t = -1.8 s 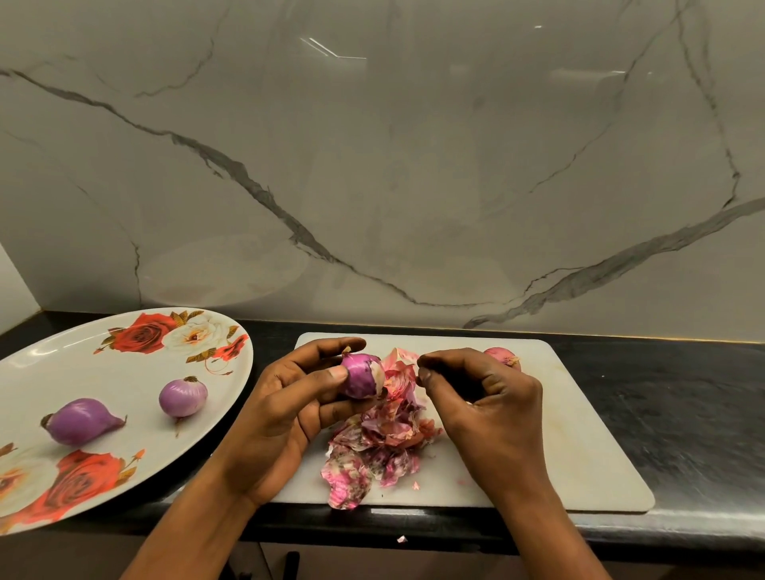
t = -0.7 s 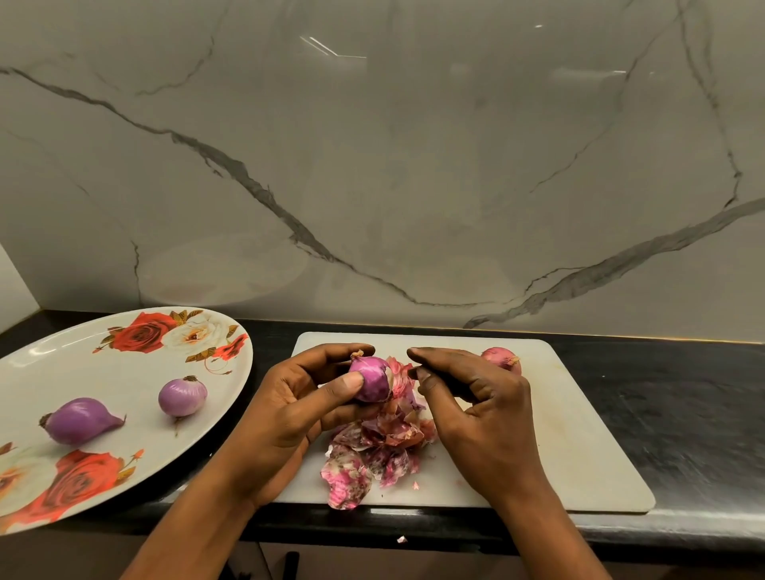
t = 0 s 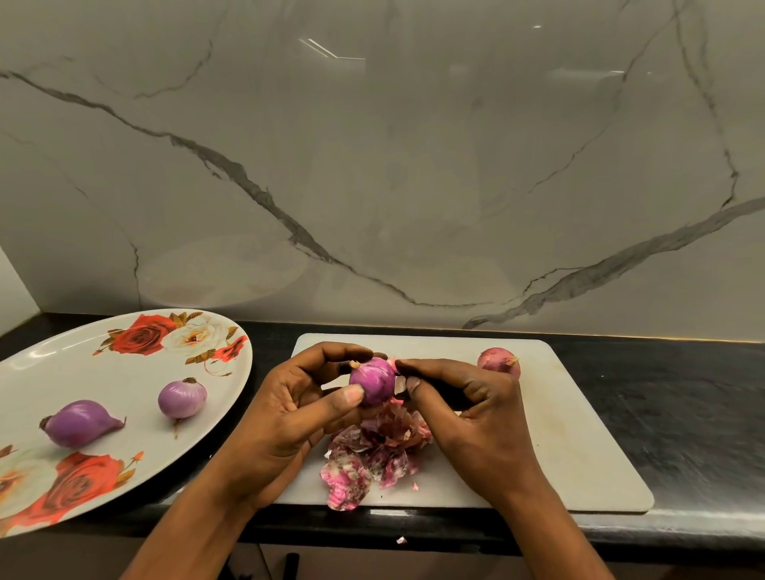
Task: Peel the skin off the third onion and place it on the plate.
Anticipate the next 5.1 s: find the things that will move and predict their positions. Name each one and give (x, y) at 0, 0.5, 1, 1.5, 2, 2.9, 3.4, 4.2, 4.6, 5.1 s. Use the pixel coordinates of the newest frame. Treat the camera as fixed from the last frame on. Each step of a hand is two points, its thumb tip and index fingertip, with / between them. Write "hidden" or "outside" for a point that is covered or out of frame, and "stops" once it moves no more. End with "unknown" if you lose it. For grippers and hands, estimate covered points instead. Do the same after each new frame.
small purple onion: (374, 380) (367, 379) (362, 371) (365, 374) (370, 383) (365, 376) (369, 384) (368, 383) (374, 395) (366, 398)
left hand: (358, 398)/(370, 355) (363, 398)/(370, 352) (349, 374)/(361, 344) (348, 369)/(360, 349) (362, 385)/(351, 369) (367, 376)/(350, 358) (370, 414)/(363, 353) (359, 405)/(364, 356) (376, 426)/(369, 370) (391, 426)/(376, 363)
right hand: (412, 383)/(403, 359) (407, 387)/(407, 360) (415, 380)/(415, 358) (413, 384)/(408, 363) (396, 394)/(393, 362) (411, 379)/(404, 360) (404, 384)/(404, 355) (402, 383)/(397, 357) (387, 403)/(386, 366) (389, 401)/(386, 377)

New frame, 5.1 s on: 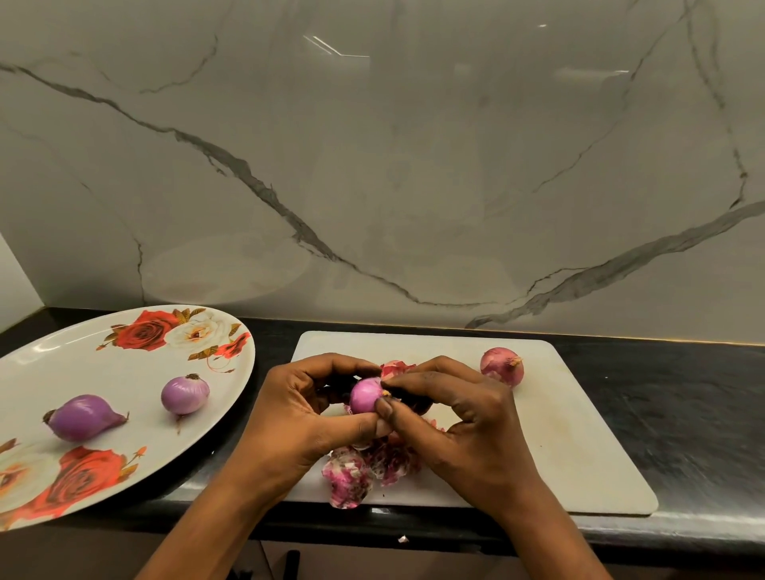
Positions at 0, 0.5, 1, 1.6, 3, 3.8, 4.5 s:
small purple onion: (369, 397) (377, 403) (381, 398) (380, 404) (372, 382) (372, 379) (369, 384)
left hand: (394, 425)/(379, 362) (387, 427)/(389, 376) (384, 414)/(392, 369) (387, 417)/(393, 377) (361, 404)/(362, 351) (359, 394)/(363, 349) (380, 414)/(371, 362)
right hand: (392, 400)/(389, 375) (406, 384)/(397, 374) (413, 374)/(400, 371) (407, 372)/(400, 380) (393, 389)/(390, 360) (404, 388)/(398, 366) (418, 370)/(408, 360)

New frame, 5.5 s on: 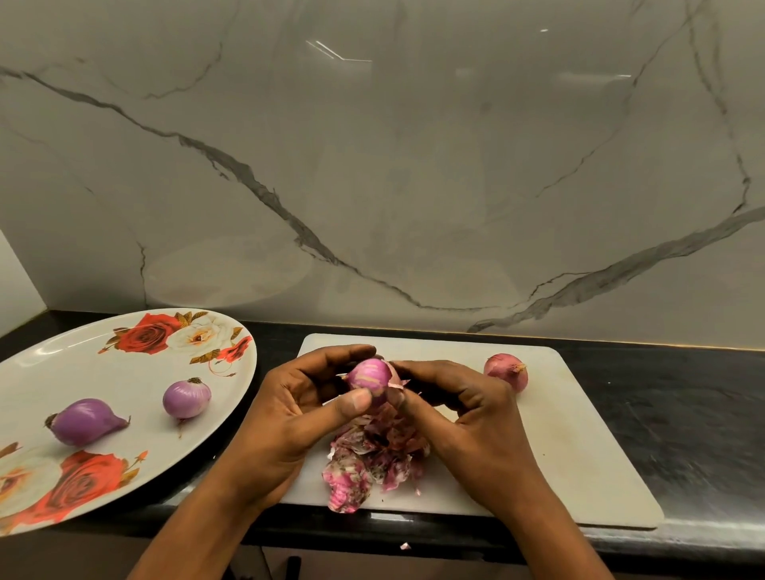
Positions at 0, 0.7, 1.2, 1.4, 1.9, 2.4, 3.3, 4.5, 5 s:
small purple onion: (371, 379) (363, 373) (371, 377) (371, 379) (368, 376) (371, 381) (370, 375) (360, 377) (373, 397)
left hand: (362, 406)/(368, 355) (353, 396)/(358, 340) (365, 398)/(364, 344) (360, 402)/(367, 346) (363, 396)/(364, 345) (361, 405)/(366, 351) (353, 381)/(367, 344) (363, 412)/(353, 334) (375, 440)/(374, 358)
right hand: (396, 394)/(394, 357) (420, 382)/(415, 356) (396, 391)/(394, 357) (402, 392)/(400, 371) (414, 376)/(408, 371) (402, 391)/(396, 374) (405, 384)/(398, 383) (419, 374)/(411, 370) (407, 385)/(393, 371)

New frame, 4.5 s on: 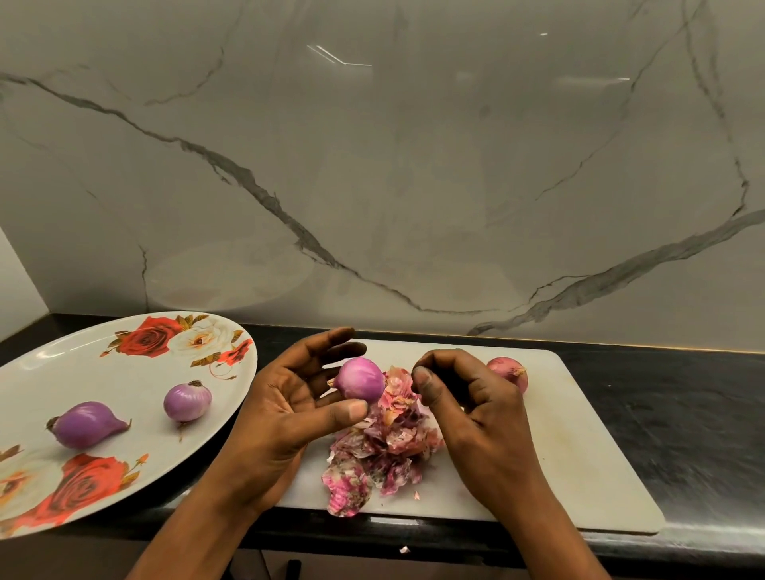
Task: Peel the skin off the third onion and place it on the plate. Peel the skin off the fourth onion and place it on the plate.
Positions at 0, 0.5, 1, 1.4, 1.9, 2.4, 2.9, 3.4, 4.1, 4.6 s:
small purple onion: (360, 380) (373, 400) (368, 378) (274, 375) (145, 417) (142, 429) (115, 442) (115, 442) (115, 442) hidden
small pink-red unpeeled onion: (507, 375) (507, 375) (507, 375) (507, 375) (507, 375) (507, 375) (507, 375) (498, 363) (485, 345) (454, 330)
left hand: (363, 415)/(353, 337) (374, 443)/(374, 361) (371, 404)/(359, 349) (282, 399)/(263, 348) (160, 438)/(123, 397) (180, 439)/(139, 389) (351, 386)/(333, 342) (384, 367)/(381, 343) (428, 333)/(430, 315) (442, 344)/(445, 311)
right hand: (419, 378)/(410, 373) (407, 388)/(393, 374) (406, 398)/(395, 390) (397, 417)/(387, 394) (397, 419)/(386, 399) (395, 415)/(387, 398) (411, 395)/(403, 382) (468, 356)/(465, 343) (471, 359)/(478, 321) (447, 356)/(454, 315)

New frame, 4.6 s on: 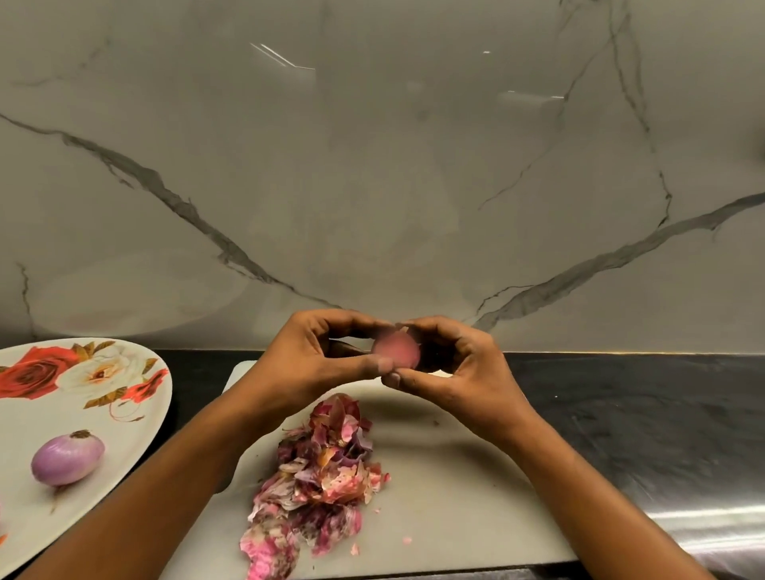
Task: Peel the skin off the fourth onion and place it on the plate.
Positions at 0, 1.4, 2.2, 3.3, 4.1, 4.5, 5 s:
small pink-red unpeeled onion: (397, 350) (387, 373) (388, 374) (384, 354) (389, 365) stops
left hand: (383, 368)/(387, 330) (388, 380)/(397, 347) (385, 381)/(393, 346) (370, 372)/(374, 326) (372, 373)/(382, 336) (370, 371)/(381, 336) (382, 376)/(388, 333)
right hand: (389, 381)/(397, 334) (407, 358)/(394, 343) (406, 365)/(400, 352) (417, 358)/(413, 348) (409, 366)/(403, 338) (425, 363)/(406, 340) (416, 356)/(408, 340)

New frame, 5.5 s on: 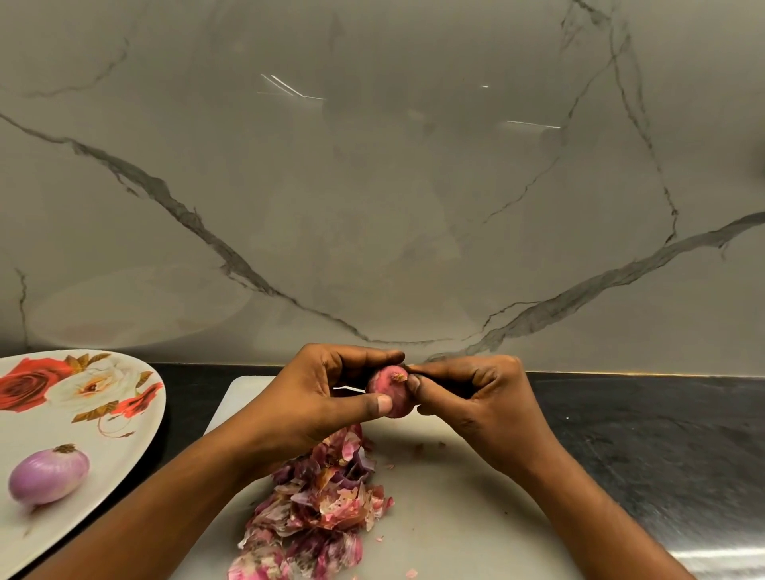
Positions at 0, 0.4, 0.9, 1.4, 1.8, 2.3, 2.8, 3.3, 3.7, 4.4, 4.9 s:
small pink-red unpeeled onion: (392, 391) (392, 393) (390, 386) (391, 389) (388, 384) (387, 380) (389, 376) (391, 384) (388, 374) (384, 364) (393, 380)
left hand: (387, 407)/(396, 358) (388, 407)/(395, 359) (380, 403)/(392, 356) (382, 405)/(392, 356) (382, 398)/(390, 353) (378, 396)/(386, 349) (379, 399)/(387, 345) (383, 408)/(390, 354) (379, 396)/(386, 344) (377, 388)/(384, 333) (396, 412)/(399, 351)
right hand: (412, 379)/(405, 365) (414, 378)/(403, 376) (423, 376)/(413, 371) (414, 380)/(407, 369) (417, 378)/(405, 363) (422, 370)/(416, 367) (419, 375)/(410, 362) (425, 389)/(405, 370) (435, 375)/(410, 363) (432, 367)/(426, 370) (408, 389)/(399, 368)

